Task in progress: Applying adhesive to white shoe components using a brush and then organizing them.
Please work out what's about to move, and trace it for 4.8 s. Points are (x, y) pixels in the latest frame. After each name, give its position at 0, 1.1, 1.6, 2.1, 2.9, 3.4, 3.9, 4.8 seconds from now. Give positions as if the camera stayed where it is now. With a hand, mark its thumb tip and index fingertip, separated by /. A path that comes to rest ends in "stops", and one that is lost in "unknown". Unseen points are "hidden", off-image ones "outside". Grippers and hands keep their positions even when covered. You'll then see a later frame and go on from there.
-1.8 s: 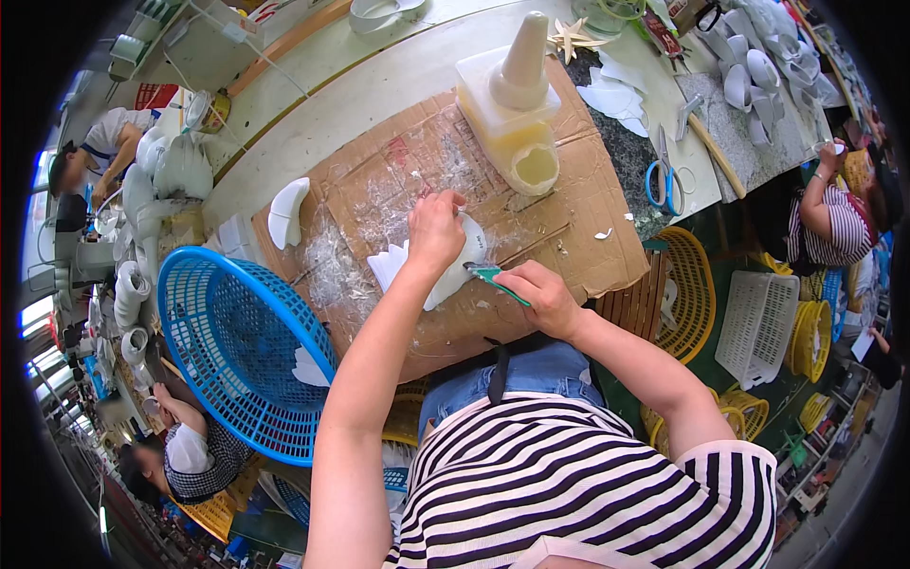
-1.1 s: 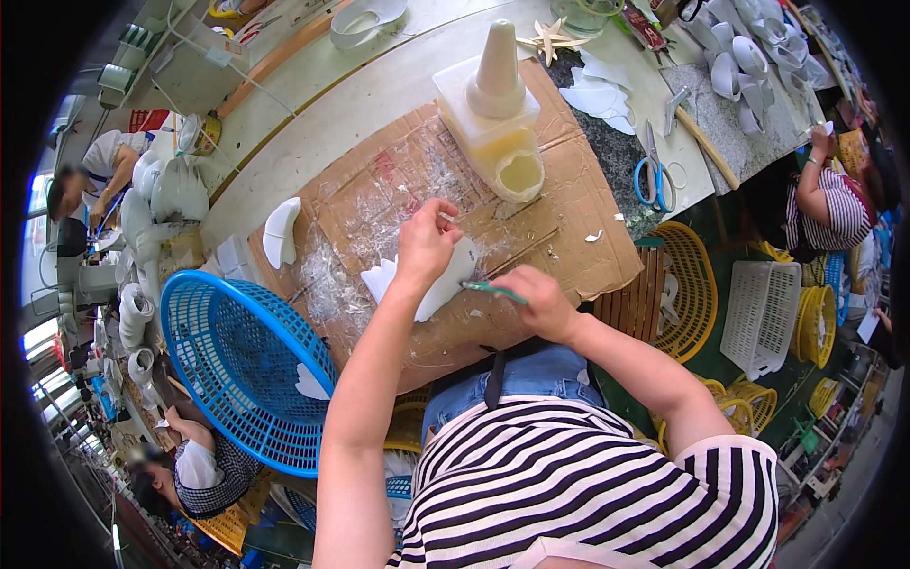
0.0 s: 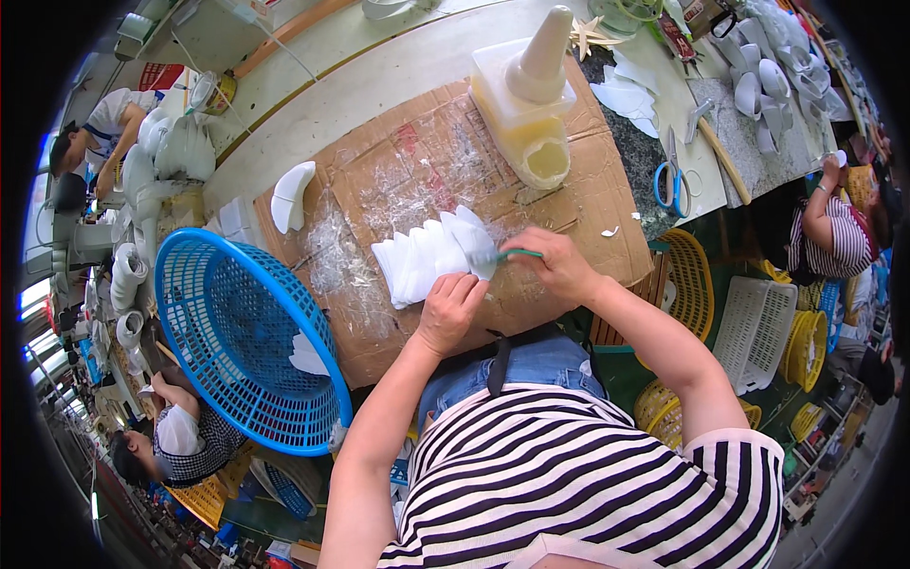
green glue brush: (505, 255) (499, 231) (496, 273) (496, 270) (511, 253) (580, 159) (500, 237) (494, 223)
white crescent shoe piece: hidden (472, 238) (472, 238) hidden hidden (486, 264) (489, 264) (388, 250)
left hand: (478, 297)/(483, 284) (268, 293)/(255, 292) (270, 291)/(249, 288) (469, 205)/(473, 191) (495, 199)/(496, 190) (493, 308)/(499, 301) (488, 304)/(490, 300) (353, 270)/(337, 266)
right hand: (518, 254)/(508, 245) (514, 234)/(505, 224) (511, 266)/(492, 255) (518, 281)/(500, 267) (532, 257)/(521, 249) (588, 171)/(584, 159) (513, 227)/(508, 224) (507, 218)/(500, 211)

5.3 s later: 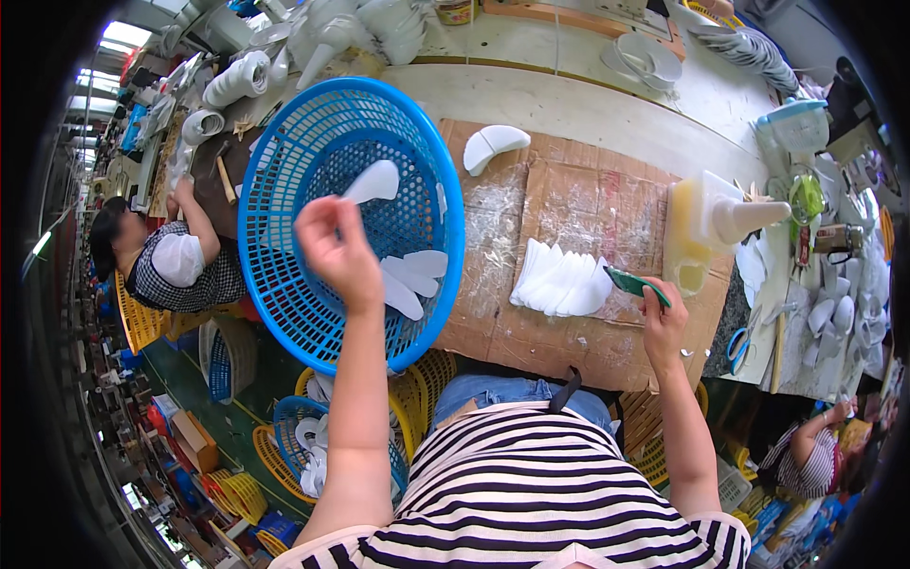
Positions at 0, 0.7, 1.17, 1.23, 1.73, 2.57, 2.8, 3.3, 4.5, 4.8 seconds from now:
green glue brush: (634, 284) (611, 294) (596, 318) (596, 321) (704, 291) (619, 338) (656, 312) (584, 325) (698, 291) (662, 310)
white crescent shoe piece: (594, 289) (594, 289) (600, 284) (597, 284) (636, 279) (595, 308) (605, 305) hidden hidden hidden
white crescent shoe piece: hidden hidden hidden hidden hidden hidden hidden (585, 287) (624, 269) (594, 307)
left hand: (355, 200)/(340, 195) (411, 180)/(403, 168) (589, 267)/(603, 248) (591, 271)/(607, 252) (613, 288)/(630, 281) (576, 340)/(589, 335) (581, 320)/(594, 316) (414, 199)/(410, 187) (607, 277)/(625, 268) (572, 344)/(587, 339)
right hand: (646, 287)/(644, 279) (613, 322)/(611, 305) (603, 335)/(602, 317) (600, 338)/(600, 320) (709, 303)/(711, 296) (630, 336)/(629, 326) (656, 318)/(657, 310) (602, 327)/(597, 310) (695, 306)/(698, 298) (668, 309)/(665, 306)

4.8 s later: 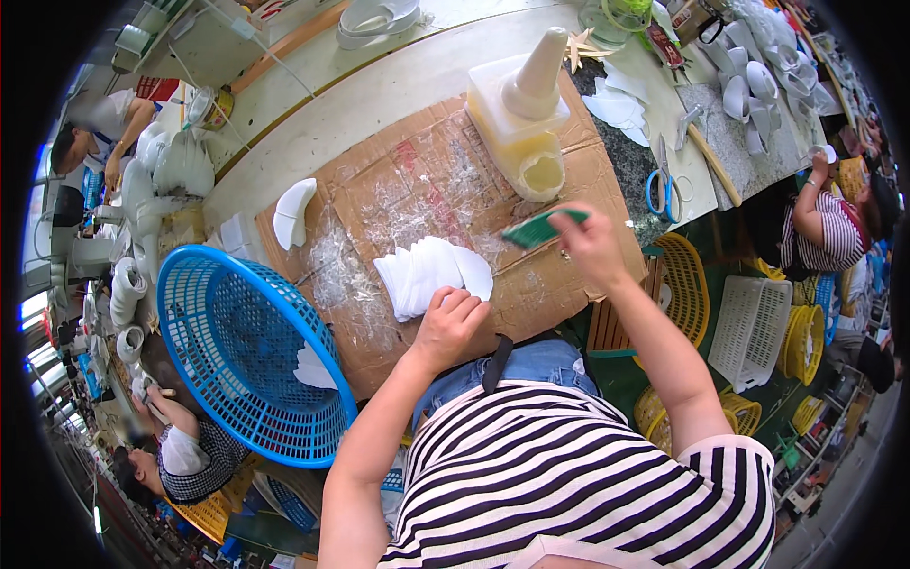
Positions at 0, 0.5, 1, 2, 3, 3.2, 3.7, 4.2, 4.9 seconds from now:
green glue brush: (540, 228) (506, 276) (529, 243) (464, 287) (544, 215) (481, 234) (504, 280) (513, 240) (460, 263)
white crescent shoe piece: (475, 272) (476, 273) (314, 257) hidden hidden hidden hidden hidden hidden
white crescent shoe piece: hidden hidden (447, 262) (447, 262) (466, 244) (469, 265) (470, 263) (305, 254) hidden
left hand: (477, 318)/(486, 306) (473, 310)/(479, 298) (292, 299)/(272, 295) (302, 267)/(294, 241) (462, 294)/(472, 281) (469, 313)/(474, 300) (469, 301)/(471, 287) (307, 298)/(290, 300) (267, 308)/(247, 302)
right hand: (545, 222)/(542, 220) (517, 288)/(503, 275) (540, 241)/(535, 235) (490, 301)/(470, 289) (551, 206)/(546, 210) (494, 243)/(487, 235) (518, 271)/(510, 265) (529, 238)/(524, 233) (484, 287)/(460, 277)

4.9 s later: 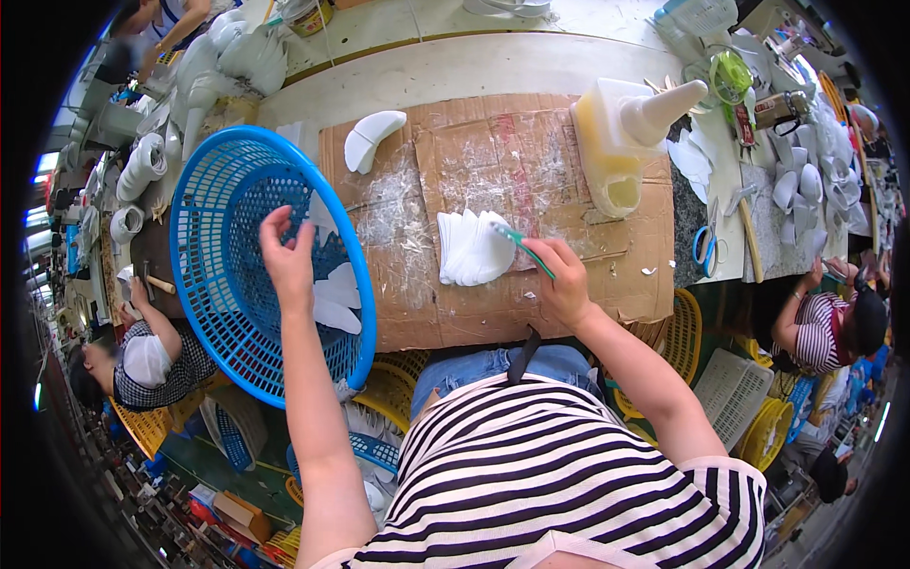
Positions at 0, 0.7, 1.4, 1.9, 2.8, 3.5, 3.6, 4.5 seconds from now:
green glue brush: (523, 245) (508, 281) (637, 223) (550, 273) (501, 273) (504, 279) (505, 279) (541, 235)
white crescent shoe piece: (496, 246) (499, 240) (525, 251) (521, 249) hidden hidden hidden hidden
white crescent shoe piece: hidden hidden hidden hidden (501, 239) (495, 240) (498, 240) (519, 253)
left hand: (307, 224)/(286, 210) (480, 223)/(502, 209) (513, 294)/(527, 281) (510, 289)/(520, 276) (331, 223)/(308, 206) (478, 227)/(495, 207) (483, 230)/(498, 211) (505, 297)/(515, 282)
right hand: (536, 275)/(520, 258) (522, 305)/(512, 286) (647, 220)/(645, 217) (559, 273)/(552, 261) (524, 280)/(507, 267) (520, 305)/(507, 284) (519, 306)/(508, 287) (553, 238)/(551, 228)

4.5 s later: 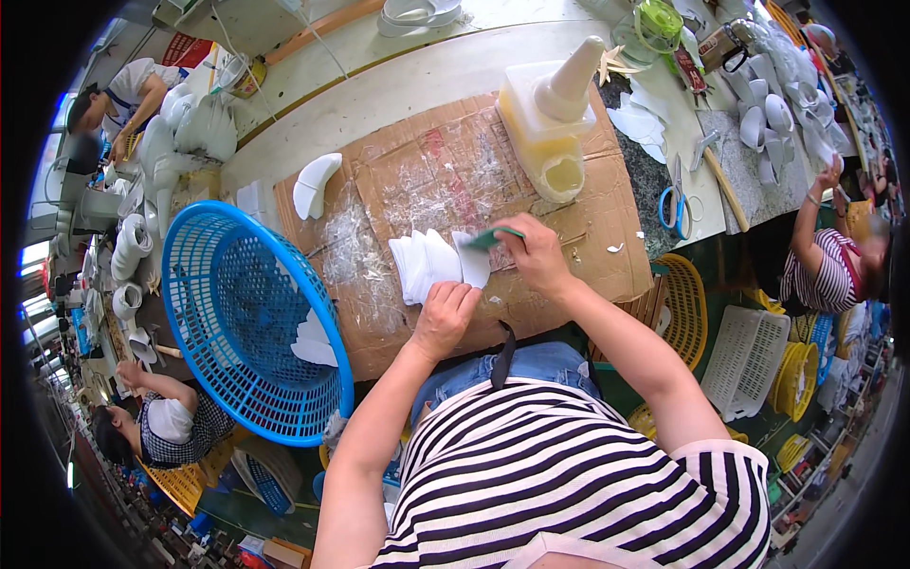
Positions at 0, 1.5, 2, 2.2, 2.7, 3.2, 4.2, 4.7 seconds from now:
green glue brush: (489, 239) (468, 308) (505, 260) (520, 261) (506, 301) (533, 224) (533, 234) (533, 234)
white crescent shoe piece: hidden (485, 322) (480, 317) (483, 316) (480, 319) (471, 255) stops
left hand: (471, 306)/(476, 289) (283, 270)/(255, 260) (463, 324)/(451, 311) (470, 322)/(451, 298) (459, 318)/(440, 299) (438, 247)/(428, 224) (413, 322)/(401, 307) (412, 323)/(403, 308)
right hand: (502, 239)/(498, 229) (503, 323)/(478, 312) (519, 259)/(513, 253) (532, 260)/(526, 256) (519, 299)/(513, 294) (559, 249)/(529, 224) (604, 405)/(599, 396) (590, 404)/(585, 392)

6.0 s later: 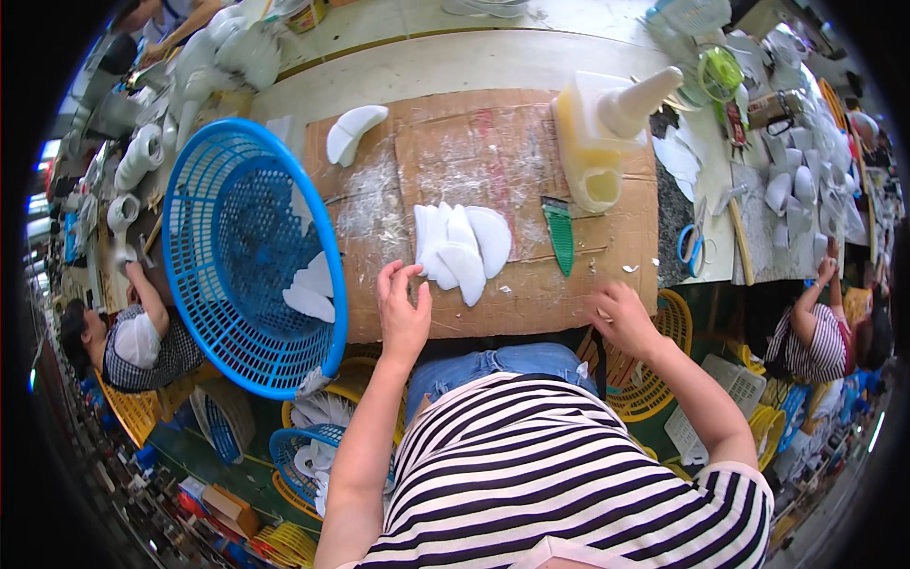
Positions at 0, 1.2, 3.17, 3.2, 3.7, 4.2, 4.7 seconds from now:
green glue brush: (560, 235) (568, 226) (539, 230) (529, 242) (534, 275) (617, 223) (540, 225)
white crescent shoe piece: (465, 270) (465, 270) (517, 244) (517, 251) (510, 258) (461, 253) (269, 180)
left hand: (425, 286)/(418, 270) (433, 286)/(429, 269) (496, 268)/(507, 253) (498, 277)/(510, 264) (495, 294)/(504, 276) (470, 249)/(467, 232) (286, 204)/(268, 197)
right hand: (592, 320)/(587, 305) (589, 215)/(582, 215) (553, 230)/(556, 219) (546, 228)/(548, 216) (545, 297)/(535, 288) (619, 232)/(619, 227) (551, 212)/(549, 215)

